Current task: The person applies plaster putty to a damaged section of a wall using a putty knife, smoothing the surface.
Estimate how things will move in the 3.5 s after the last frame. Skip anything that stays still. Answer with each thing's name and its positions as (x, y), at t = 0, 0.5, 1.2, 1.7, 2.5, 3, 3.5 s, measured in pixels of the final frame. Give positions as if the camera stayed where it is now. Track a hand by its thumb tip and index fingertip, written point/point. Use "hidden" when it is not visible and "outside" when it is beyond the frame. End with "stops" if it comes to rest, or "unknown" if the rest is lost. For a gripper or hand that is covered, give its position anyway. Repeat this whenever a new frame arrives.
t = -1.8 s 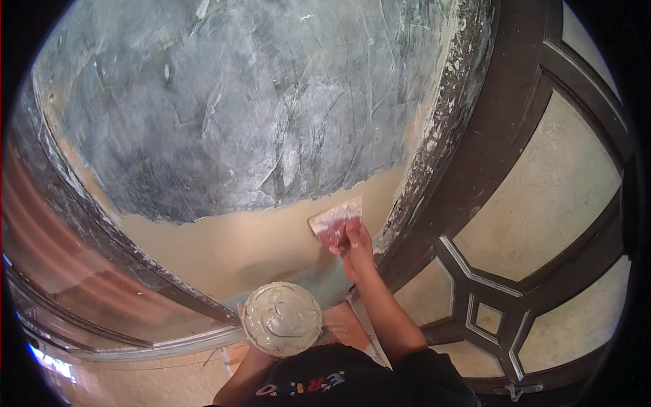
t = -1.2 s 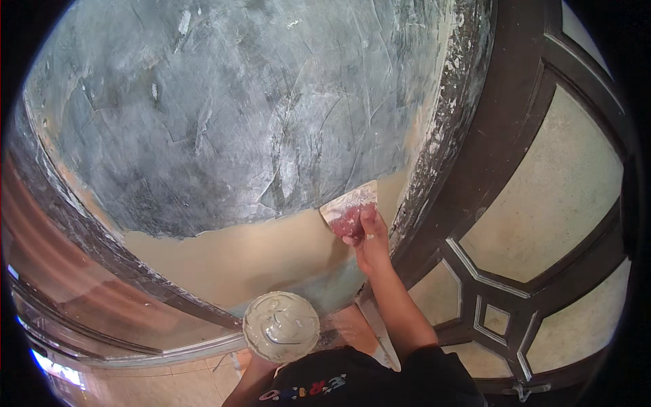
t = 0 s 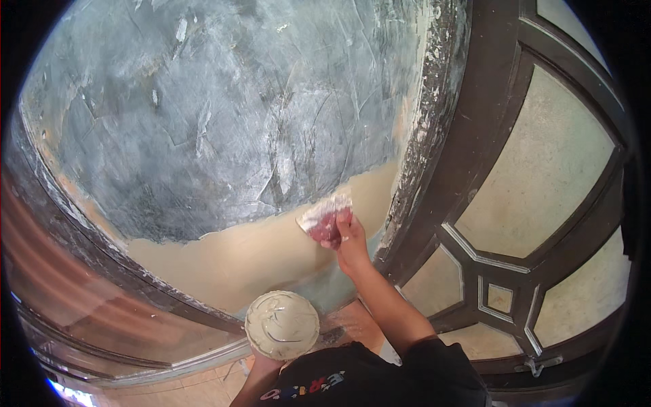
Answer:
red putty scraper: (325, 220) (331, 245) (356, 201) (363, 242) (329, 254) (307, 261) (281, 293)
round tub of plaster putty: (282, 325) (279, 325) (288, 325) (297, 321) (315, 311) (314, 313) (300, 328)
left hand: (257, 322)/(274, 307) (253, 328)/(270, 311) (244, 351)/(265, 338) unknown
right hand: (343, 216)/(335, 216) (345, 241)/(339, 244) (374, 201)/(363, 202) (375, 242)/(375, 236) (347, 279)/(338, 279) (324, 293)/(319, 294) (308, 321)/(307, 322)

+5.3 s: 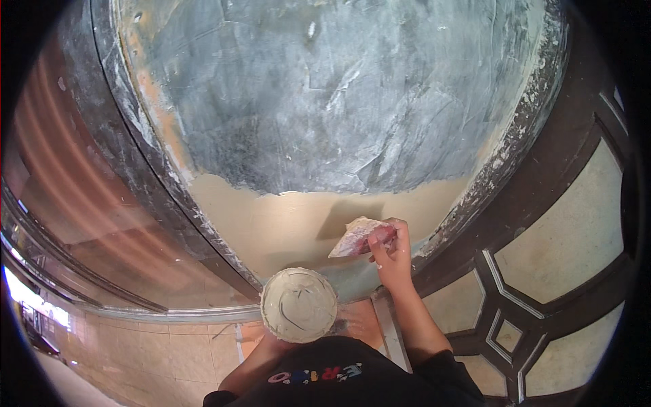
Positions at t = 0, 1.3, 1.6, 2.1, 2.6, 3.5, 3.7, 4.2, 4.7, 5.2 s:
red putty scraper: (363, 237) (290, 207) (262, 205) (289, 212) (236, 213) (248, 198) (250, 166) (226, 197) (202, 187) (200, 177)
round tub of plaster putty: (299, 304) (254, 312) (252, 313) (255, 315) (249, 319) (257, 320) (260, 320) (266, 322) (265, 324) (261, 325)
left hand: (299, 300)/(309, 283) (237, 293)/(264, 289) (236, 294)/(262, 290) (237, 296)/(267, 295) (230, 301)/(260, 299) (239, 306)/(262, 302) unknown
right hand: (371, 237)/(379, 224) (299, 207)/(314, 191) (278, 206)/(287, 187) (301, 214)/(315, 206) (255, 222)/(254, 208) (288, 200)/(260, 187) (283, 177)/(251, 159) (251, 189)/(229, 184) (233, 174)/(216, 171) (223, 180)/(207, 178)

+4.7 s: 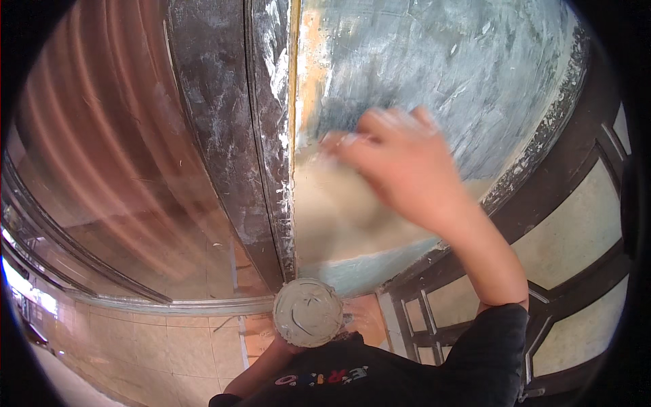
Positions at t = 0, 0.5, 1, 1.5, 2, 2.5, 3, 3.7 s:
red putty scraper: (325, 155) (325, 144) (315, 131) (323, 163) (331, 170) (347, 167) (365, 203) (390, 194)
round tub of plaster putty: (308, 312) (303, 313) (301, 313) (300, 312) (299, 312) (298, 312) (289, 314) (289, 309)
right hand: (368, 147)/(347, 141) (355, 151)/(334, 146) (358, 136)/(338, 130) (355, 158)/(330, 153) (358, 172)/(336, 163) (370, 171)/(352, 156) (384, 200)/(390, 191) (405, 192)/(408, 183)

